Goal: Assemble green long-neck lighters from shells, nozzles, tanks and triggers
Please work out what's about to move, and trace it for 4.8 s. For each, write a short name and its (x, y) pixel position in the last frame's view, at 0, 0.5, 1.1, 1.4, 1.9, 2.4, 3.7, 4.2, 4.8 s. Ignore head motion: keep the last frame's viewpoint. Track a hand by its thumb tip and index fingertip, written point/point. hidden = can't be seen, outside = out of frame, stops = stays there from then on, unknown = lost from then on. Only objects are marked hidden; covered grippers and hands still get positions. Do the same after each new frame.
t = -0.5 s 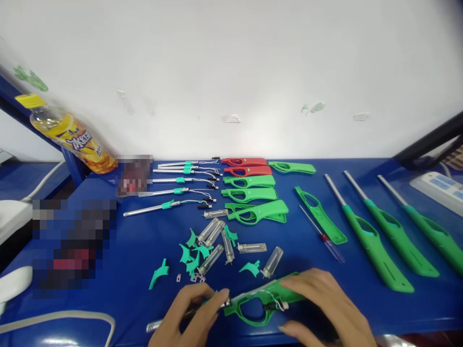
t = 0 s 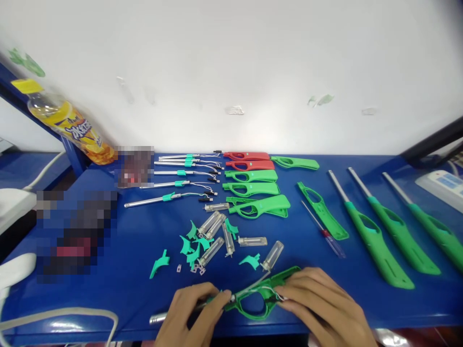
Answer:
green lighter shell half (base): (266, 292) (270, 288) (270, 285) (269, 285) (270, 284) (268, 284) stops
metal nozzle tube with teal collar and wires: hidden (199, 299) (205, 286) (208, 285) (210, 281) stops
right hand: (287, 302)/(278, 295) (288, 300)/(274, 294) (288, 295)/(275, 292) (288, 295)/(275, 293) (287, 296)/(274, 292) (285, 295)/(270, 288) (287, 295)/(274, 291) (285, 293)/(274, 290) (283, 293)/(275, 291)

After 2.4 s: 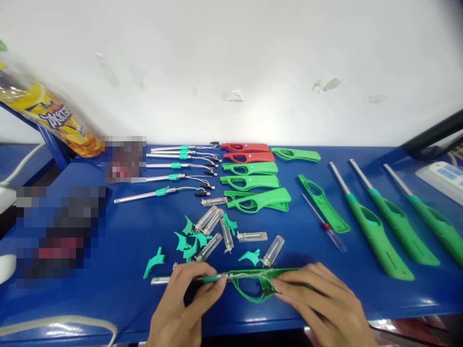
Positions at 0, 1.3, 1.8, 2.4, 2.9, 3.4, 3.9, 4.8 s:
metal nozzle tube with teal collar and wires: (207, 279) (205, 275) (205, 276) (204, 278) (210, 277) (175, 277) (175, 277) (195, 278)
teal plastic trigger: (250, 256) (250, 256) (250, 256) (250, 256) (250, 256) (250, 254) (259, 287) (263, 284)
right hand: (287, 291)/(271, 285) (290, 292)/(275, 287) stops

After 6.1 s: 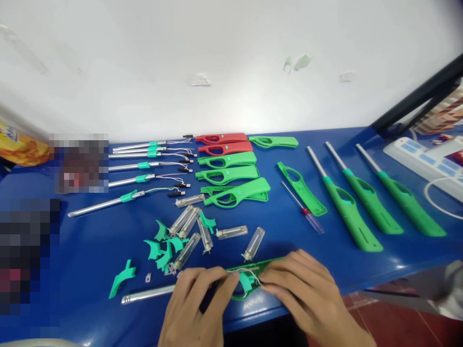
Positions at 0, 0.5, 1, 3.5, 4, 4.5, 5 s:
right hand: (270, 281)/(261, 283) (269, 282)/(260, 283) (267, 281)/(260, 282) (267, 292)/(259, 277) (264, 284)/(259, 267) (286, 249)/(268, 238) (264, 244)/(251, 241)

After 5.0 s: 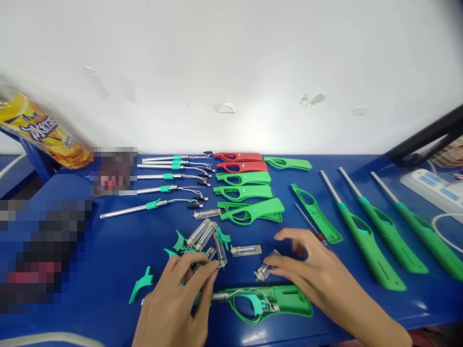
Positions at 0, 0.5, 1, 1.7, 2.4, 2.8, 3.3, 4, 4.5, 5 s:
clear plastic fuel tank: (268, 266) (276, 262) (280, 258) (283, 257) (282, 257) (286, 255) (257, 286) (246, 300) (248, 314) (296, 296)
small metal lever clip: hidden hidden hidden hidden hidden hidden (230, 292) (232, 308) (263, 304) (288, 301)
left hand: (206, 275)/(217, 265) (188, 269)/(195, 255) (194, 258)/(205, 244) (178, 283)/(191, 275) (179, 280)/(192, 281) (196, 273)/(200, 264) (226, 282)/(226, 294) (234, 295)/(204, 322) unknown
right hand: (280, 266)/(265, 261) (281, 264)/(273, 256) (283, 261)/(276, 256) (290, 266)/(278, 257) (289, 264)/(279, 254) (288, 261)/(279, 252) (261, 289)/(252, 278) (260, 295)/(241, 290) (267, 311)/(248, 305) (289, 290)/(276, 280)

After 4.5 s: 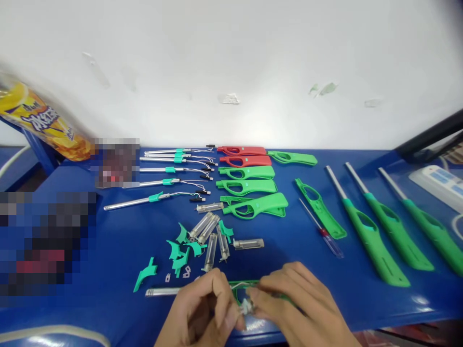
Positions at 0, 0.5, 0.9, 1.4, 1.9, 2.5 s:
green lighter shell half (base): (252, 289) (277, 288) stops
clear plastic fuel tank: (250, 306) (298, 289) (299, 295) (299, 296) (300, 280) (288, 287)
small metal lever clip: (265, 296) (289, 293) (291, 304) (289, 303) (290, 282) (278, 288)
right hand: (269, 303)/(250, 297) (291, 283)/(277, 273) (296, 278)/(279, 280) (291, 280)/(277, 282) (292, 296)/(279, 263) (291, 286)/(271, 270)

